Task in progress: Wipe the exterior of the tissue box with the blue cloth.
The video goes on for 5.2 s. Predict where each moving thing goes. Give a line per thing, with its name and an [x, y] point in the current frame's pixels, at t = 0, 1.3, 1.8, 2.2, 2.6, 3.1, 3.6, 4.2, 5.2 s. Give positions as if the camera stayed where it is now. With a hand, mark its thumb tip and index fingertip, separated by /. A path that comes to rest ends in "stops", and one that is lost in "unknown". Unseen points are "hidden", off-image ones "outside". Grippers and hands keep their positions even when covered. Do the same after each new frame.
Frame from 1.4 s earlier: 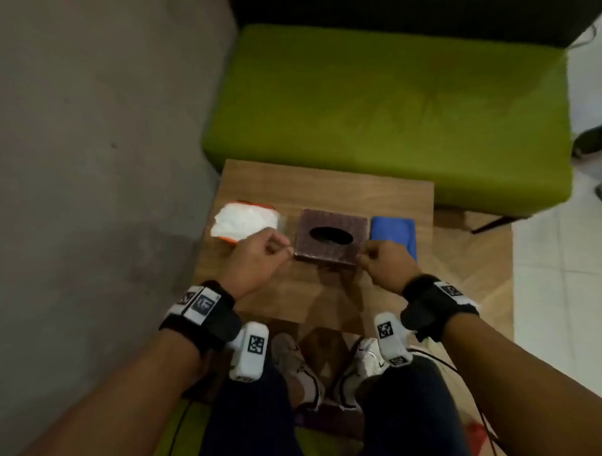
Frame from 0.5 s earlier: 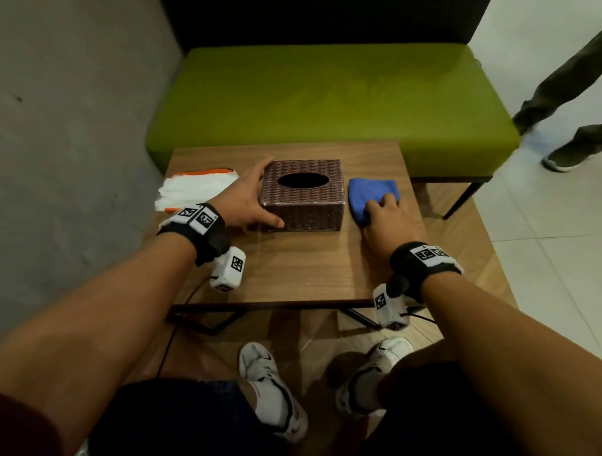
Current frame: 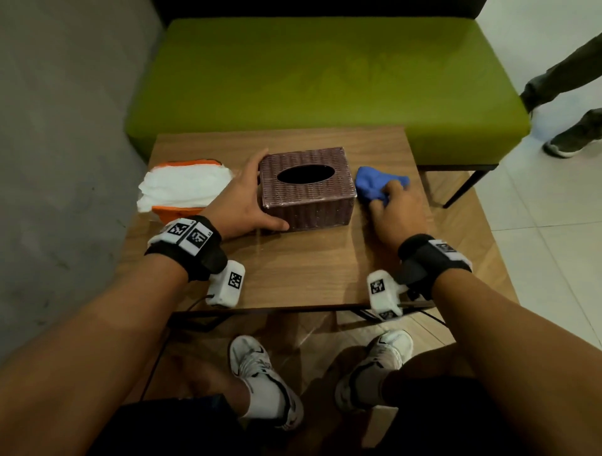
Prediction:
brown woven tissue box cover: [308, 188] [300, 197] [304, 196] [291, 197] [291, 197] [300, 192] [315, 211] [329, 190] [302, 172]
blue cloth: [379, 185] [335, 182] [342, 182] [311, 185] [300, 194] [313, 193] [358, 198] [309, 203] [307, 160]
dark flat tissue box base: hidden [285, 266] [282, 268] [270, 273] [277, 301] [292, 312] [316, 318] [329, 311] [329, 311]
left hand: [291, 229]/[268, 153] [295, 235]/[267, 165] [300, 234]/[272, 166] [291, 234]/[264, 175] [292, 239]/[269, 186] [305, 239]/[279, 182] [319, 258]/[272, 189] [309, 240]/[273, 173] [293, 218]/[268, 159]
right hand: [377, 200]/[383, 201] [335, 225]/[323, 201] [335, 212]/[326, 194] [317, 210]/[308, 196] [305, 221]/[296, 210] [319, 216]/[308, 206] [361, 218]/[352, 204] [299, 238]/[290, 225] [311, 200]/[297, 169]

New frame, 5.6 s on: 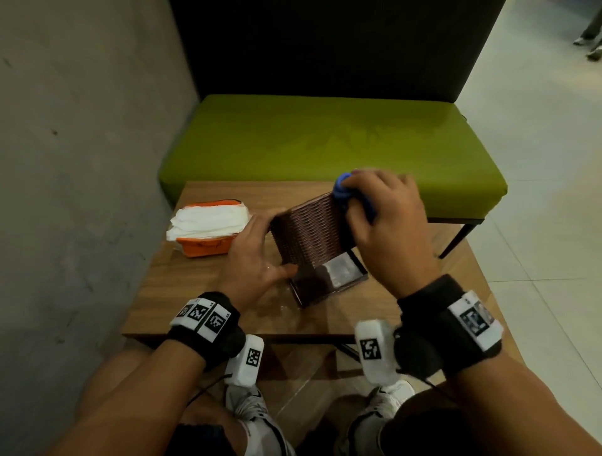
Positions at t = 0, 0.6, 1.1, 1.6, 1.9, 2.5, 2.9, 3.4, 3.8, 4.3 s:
brown woven tissue box cover: [315, 228] [351, 204] [323, 235] [316, 208] [313, 211] [316, 228] [324, 227] [322, 230] [315, 242] [314, 229]
blue cloth: [346, 188] [308, 210] [366, 224] [332, 206] [313, 202] [362, 200] [377, 206] [369, 196] [340, 187] [370, 214]
left hand: [299, 267]/[283, 214] [307, 261]/[298, 223] [289, 256]/[286, 199] [309, 256]/[299, 196] [307, 258]/[289, 202] [301, 273]/[290, 209] [308, 265]/[292, 193] [313, 269]/[300, 198] [322, 284]/[306, 221] [304, 270]/[287, 214]
right hand: [356, 200]/[345, 189] [303, 241]/[296, 233] [373, 209]/[363, 199] [333, 231]/[324, 212] [323, 227]/[308, 211] [370, 194]/[359, 180] [382, 193]/[375, 185] [367, 204]/[365, 188] [342, 211]/[333, 195] [375, 193]/[367, 183]

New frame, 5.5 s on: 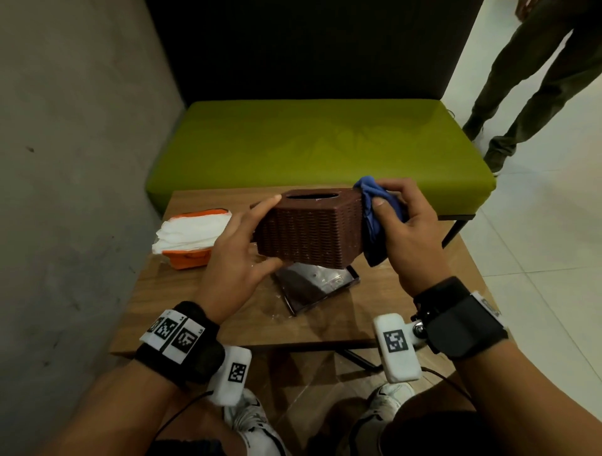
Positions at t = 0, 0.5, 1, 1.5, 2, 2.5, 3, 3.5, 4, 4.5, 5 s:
brown woven tissue box cover: [309, 227] [312, 231] [290, 224] [293, 231] [290, 239] [317, 237] [296, 221] [296, 229] [302, 225] [304, 232] [303, 218]
blue cloth: [374, 214] [365, 218] [309, 238] [298, 267] [308, 252] [360, 217] [326, 230] [332, 213] [343, 205] [361, 213] [357, 208]
left hand: [285, 260]/[275, 196] [332, 279]/[266, 197] [311, 285]/[248, 190] [307, 292]/[248, 195] [305, 302]/[249, 204] [314, 286]/[274, 195] [276, 243]/[266, 204] [268, 244]/[267, 215] [272, 237]/[273, 211] [269, 226]/[267, 216] [305, 270]/[254, 192]
right hand: [378, 198]/[372, 189] [369, 222]/[363, 205] [322, 248]/[305, 241] [309, 281]/[290, 275] [321, 263]/[302, 254] [347, 224]/[348, 200] [333, 258]/[317, 232] [340, 231]/[325, 223] [349, 223]/[334, 212] [358, 216]/[349, 195] [352, 220]/[349, 197]

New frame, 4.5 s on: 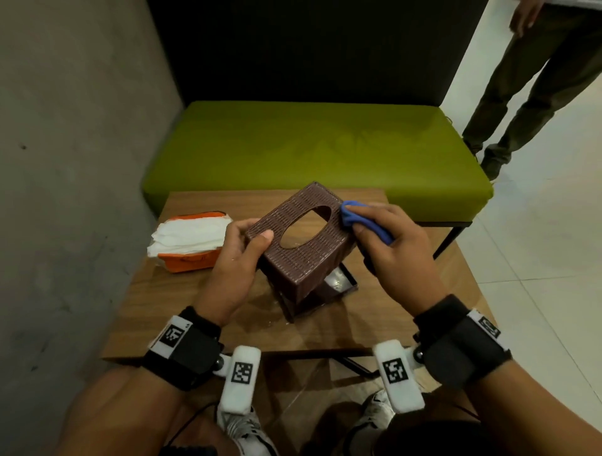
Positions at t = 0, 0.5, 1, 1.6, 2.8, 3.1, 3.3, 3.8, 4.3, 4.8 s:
brown woven tissue box cover: [303, 239] [304, 225] [304, 239] [303, 242] [318, 236] [319, 235] [311, 239] [300, 226] [300, 227] [307, 235]
blue cloth: [362, 221] [358, 217] [341, 198] [347, 203] [300, 217] [298, 219] [303, 227] [354, 224] [351, 224] [311, 243]
left hand: [268, 232]/[266, 221] [304, 278]/[253, 196] [297, 288]/[272, 209] [301, 291]/[267, 211] [310, 286]/[277, 211] [305, 277]/[275, 211] [310, 287]/[272, 210] [301, 271]/[259, 199] [299, 258]/[259, 206] [286, 238]/[276, 226]
right hand: [359, 224]/[350, 203] [353, 228]/[350, 205] [342, 212]/[334, 197] [347, 211]/[343, 199] [300, 231]/[294, 221] [293, 233]/[289, 220] [308, 245]/[298, 227] [354, 240]/[347, 219] [343, 247]/[340, 218] [319, 286]/[303, 260]

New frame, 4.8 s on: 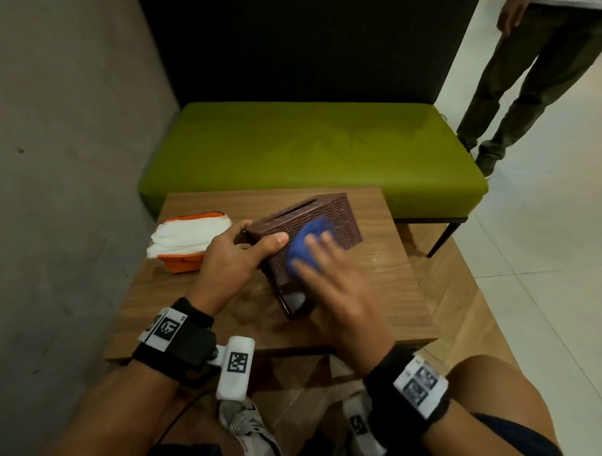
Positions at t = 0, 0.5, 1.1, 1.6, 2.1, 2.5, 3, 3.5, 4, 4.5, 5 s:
brown woven tissue box cover: [306, 233] [301, 239] [309, 234] [298, 233] [314, 223] [322, 229] [307, 235] [304, 237] [297, 235] [304, 226] [318, 235]
blue cloth: [309, 241] [342, 206] [309, 229] [344, 224] [290, 218] [282, 229] [356, 227] [333, 208] [343, 230] [367, 222] [368, 212]
left hand: [285, 236]/[275, 225] [277, 233]/[281, 234] [271, 230]/[281, 231] [274, 231]/[264, 215] [295, 264]/[280, 219] [298, 274]/[285, 229] [311, 275]/[273, 206] [315, 274]/[303, 210] [297, 272]/[277, 218] [296, 267]/[270, 211] [315, 273]/[299, 203]
right hand: [318, 282]/[302, 257] [348, 237]/[339, 207] [317, 271]/[297, 242] [346, 235]/[335, 205] [302, 260]/[280, 224] [291, 274]/[269, 242] [360, 215]/[348, 196] [336, 228]/[327, 196] [347, 228]/[338, 201] [371, 223]/[358, 198] [367, 225]/[362, 196]

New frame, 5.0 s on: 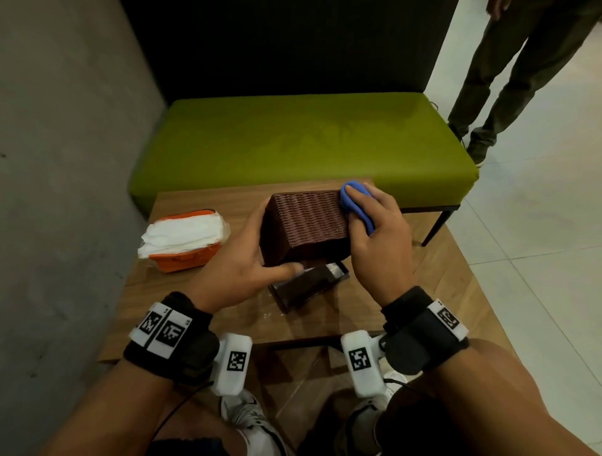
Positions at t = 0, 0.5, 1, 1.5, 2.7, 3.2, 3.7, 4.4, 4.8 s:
brown woven tissue box cover: [307, 228] [311, 213] [299, 221] [299, 222] [299, 217] [289, 226] [290, 238] [293, 218] [301, 209]
blue cloth: [356, 203] [295, 192] [334, 180] [346, 187] [298, 204] [318, 207] [303, 209] [332, 202] [314, 181]
left hand: [305, 266]/[286, 197] [288, 259]/[267, 208] [285, 261]/[263, 209] [283, 262]/[259, 209] [282, 250]/[270, 204] [292, 261]/[272, 210] [306, 259]/[289, 213] [305, 246]/[274, 197] [323, 239]/[290, 188]
right hand: [356, 216]/[350, 186] [311, 231]/[290, 196] [342, 214]/[332, 179] [351, 212]/[346, 177] [302, 257]/[281, 221] [324, 253]/[306, 220] [316, 232]/[297, 201] [342, 221]/[328, 191] [327, 217]/[309, 184]

